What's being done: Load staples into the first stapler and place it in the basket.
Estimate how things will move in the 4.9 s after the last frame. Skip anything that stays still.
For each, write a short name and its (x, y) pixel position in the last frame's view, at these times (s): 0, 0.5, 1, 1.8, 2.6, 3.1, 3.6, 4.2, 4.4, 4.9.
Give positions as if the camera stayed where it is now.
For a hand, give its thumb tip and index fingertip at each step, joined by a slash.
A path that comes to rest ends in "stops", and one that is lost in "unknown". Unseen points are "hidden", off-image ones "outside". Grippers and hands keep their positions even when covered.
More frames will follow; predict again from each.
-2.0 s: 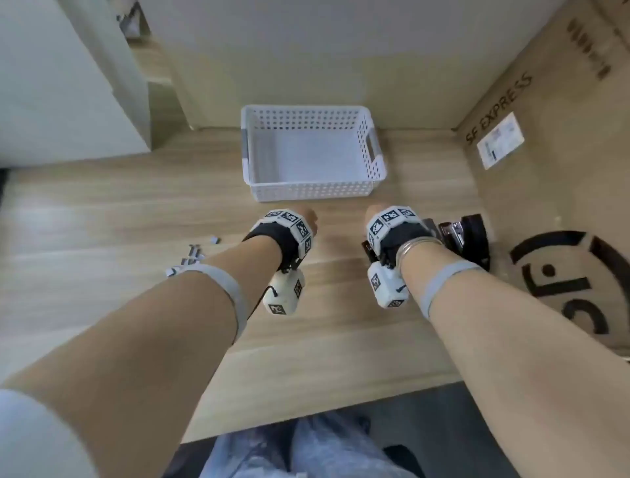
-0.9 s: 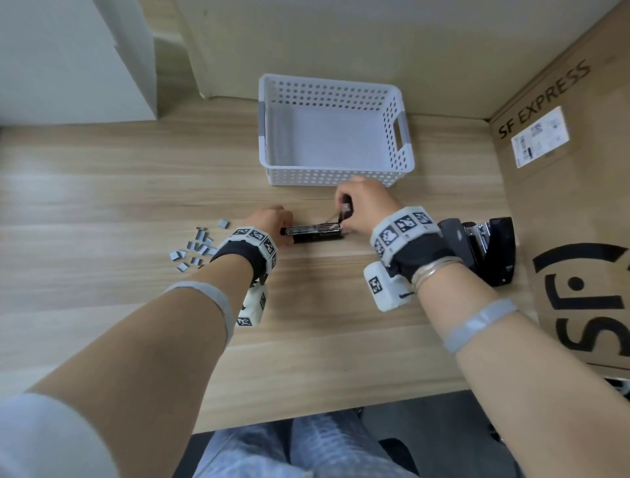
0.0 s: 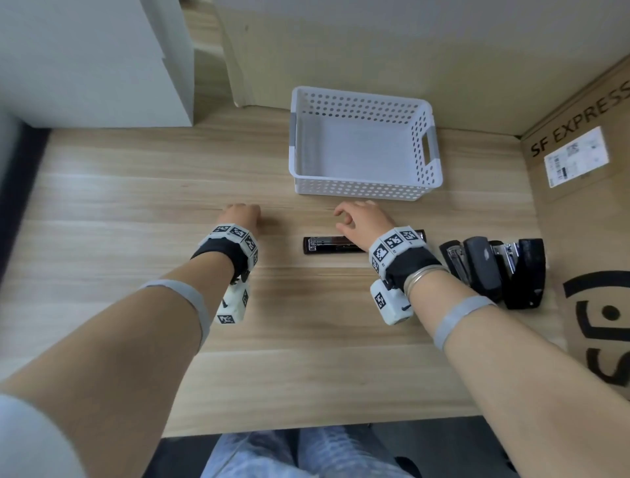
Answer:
short silver staple strip: (290, 226) (314, 224) (324, 240) (323, 240) hidden hidden hidden hidden hidden hidden
left hand: (249, 225)/(253, 217) (315, 230)/(319, 206) (317, 249)/(318, 232) (313, 245)/(315, 236) (256, 246)/(262, 243) (313, 234)/(309, 227) (312, 246)/(310, 237) (262, 228)/(270, 217) (225, 234)/(226, 214) (287, 226)/(287, 225)
right hand: (337, 224)/(334, 215) (317, 228)/(313, 219) (334, 237)/(328, 238) (331, 238)/(331, 231) (327, 234)/(323, 232) (306, 240)/(307, 234) (319, 244)/(322, 242) (342, 226)/(333, 219) (332, 227)/(322, 222) (316, 236)/(313, 226)

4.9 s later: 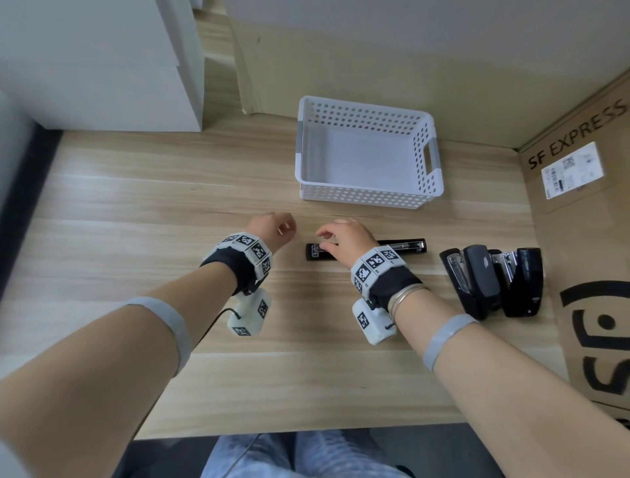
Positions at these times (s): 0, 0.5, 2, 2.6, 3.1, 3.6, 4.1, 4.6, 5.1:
short silver staple strip: hidden (253, 231) (253, 231) (253, 231) (253, 231) (253, 231) (253, 231) (283, 231) (314, 232)
left hand: (292, 230)/(293, 229) (314, 249)/(312, 237) (254, 247)/(244, 246) (313, 235)/(307, 229) (319, 233)/(325, 239) (317, 249)/(317, 241) (313, 249)/(313, 239) (246, 237)/(244, 228) (312, 231)/(308, 230)
right hand: (321, 241)/(317, 231) (330, 246)/(328, 242) (328, 240)/(321, 237) (313, 241)/(313, 235) (326, 235)/(326, 228) (326, 248)/(326, 246) (336, 243)/(333, 233) (334, 237)/(330, 236) (316, 235)/(316, 228)

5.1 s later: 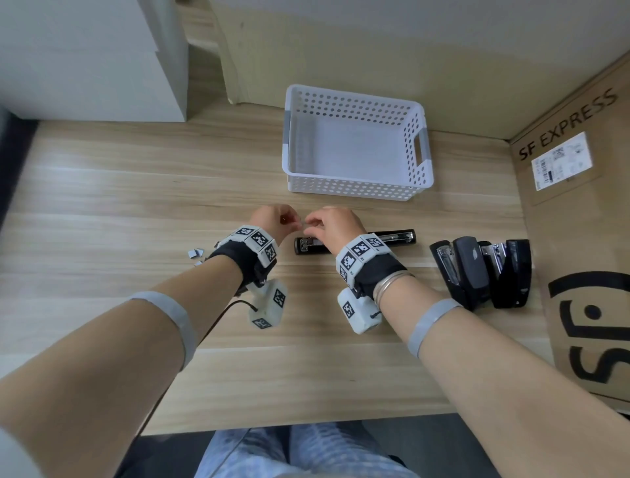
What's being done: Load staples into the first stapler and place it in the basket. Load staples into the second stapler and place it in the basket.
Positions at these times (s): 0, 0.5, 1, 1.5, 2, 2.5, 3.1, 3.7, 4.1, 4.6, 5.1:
slim black stapler: (354, 241) (355, 241) (353, 241) (354, 240) (341, 243) (344, 243) (318, 243) (333, 185) (317, 130) (311, 146) (311, 142)
short silver staple strip: (302, 225) (310, 235) hidden hidden hidden hidden hidden hidden hidden hidden hidden
left hand: (301, 224)/(297, 222) (293, 242)/(298, 233) (287, 237)/(299, 237) (291, 242)/(298, 235) (303, 253)/(303, 236) (301, 251)/(304, 236) (304, 251)/(303, 236) (297, 180)/(315, 149) (290, 125)/(288, 121) (288, 131)/(292, 132) (332, 158)/(336, 164)
right hand: (304, 228)/(304, 221) (311, 235)/(308, 232) (313, 237)/(312, 240) (311, 233)/(312, 237) (357, 220)/(349, 223) (386, 235)/(383, 226) (314, 248)/(318, 233) (326, 198)/(336, 193) (305, 122)/(318, 138) (299, 145)/(321, 144) (378, 158)/(386, 164)

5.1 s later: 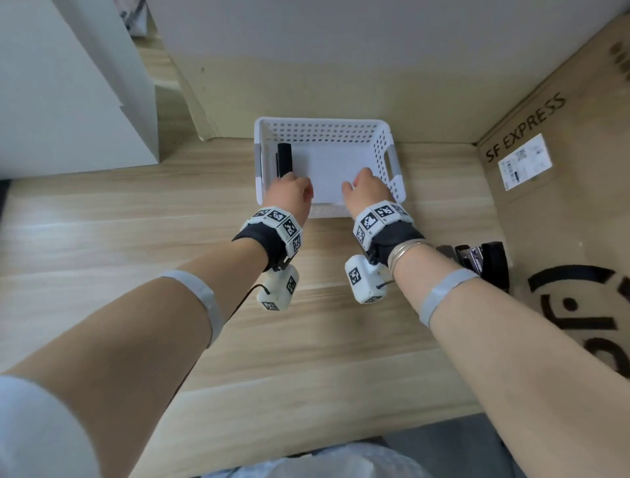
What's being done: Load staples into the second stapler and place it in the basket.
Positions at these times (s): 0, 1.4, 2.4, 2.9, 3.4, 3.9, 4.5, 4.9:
dark grey stapler: (453, 255) (310, 275) (343, 276) (351, 272) stops
left hand: (303, 188)/(308, 192) (296, 288)/(294, 263) (293, 289)/(292, 263) (227, 282)/(220, 277) (280, 268)/(275, 261) (293, 282)/(291, 268) (289, 281)/(290, 269) (233, 273)/(236, 264)
right hand: (348, 182)/(357, 185) (315, 279)/(296, 251) (383, 281)/(373, 240) (297, 254)/(296, 238) (280, 271)/(279, 263) (314, 271)/(307, 271) (312, 273)/(308, 274) (324, 263)/(311, 261)

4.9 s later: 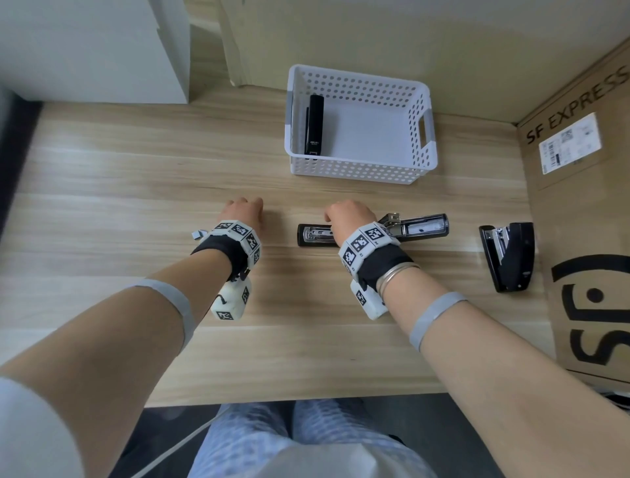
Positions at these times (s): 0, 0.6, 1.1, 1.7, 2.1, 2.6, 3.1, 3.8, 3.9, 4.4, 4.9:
left hand: (252, 221)/(256, 213) (315, 219)/(309, 214) (313, 226)/(312, 222) (313, 225)/(307, 223) (256, 217)/(257, 209) (243, 220)/(249, 217) (314, 222)/(308, 216) (313, 228)/(307, 224) (312, 227)/(307, 224) (313, 228)/(307, 224) (235, 233)/(249, 228)
right hand: (345, 222)/(332, 219) (318, 214)/(311, 210) (320, 227)/(319, 224) (324, 227)/(327, 229) (342, 222)/(332, 213) (327, 224)/(318, 221) (315, 227)/(313, 223) (326, 229)/(324, 224) (324, 228)/(323, 225) (325, 228)/(321, 228) (333, 223)/(318, 212)

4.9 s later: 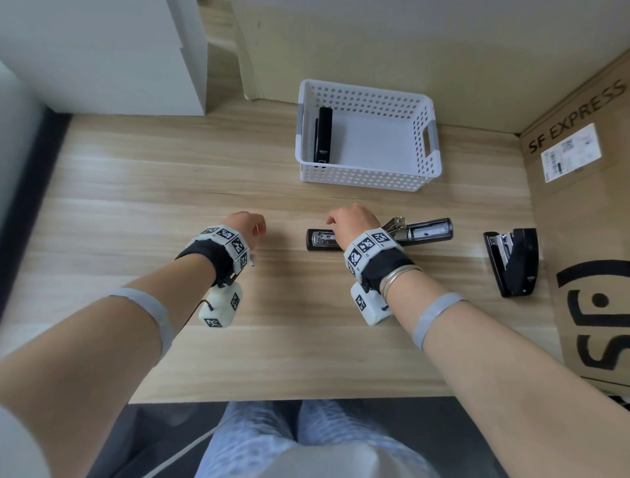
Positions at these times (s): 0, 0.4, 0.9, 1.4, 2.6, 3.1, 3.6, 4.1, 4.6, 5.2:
left hand: (247, 236)/(261, 232) (250, 258)/(252, 245) (272, 232)/(280, 226) (320, 227)/(327, 208) (311, 225)/(322, 225) (311, 227)/(325, 227) (322, 237)/(322, 229) stops
right hand: (342, 227)/(327, 217) (337, 228)/(323, 224) (330, 230)/(319, 226) (319, 235)/(311, 220) (330, 236)/(331, 236) (333, 236)/(330, 237) (332, 236)/(331, 239) (331, 237)/(329, 234) (329, 239)/(329, 233) (332, 233)/(331, 233)

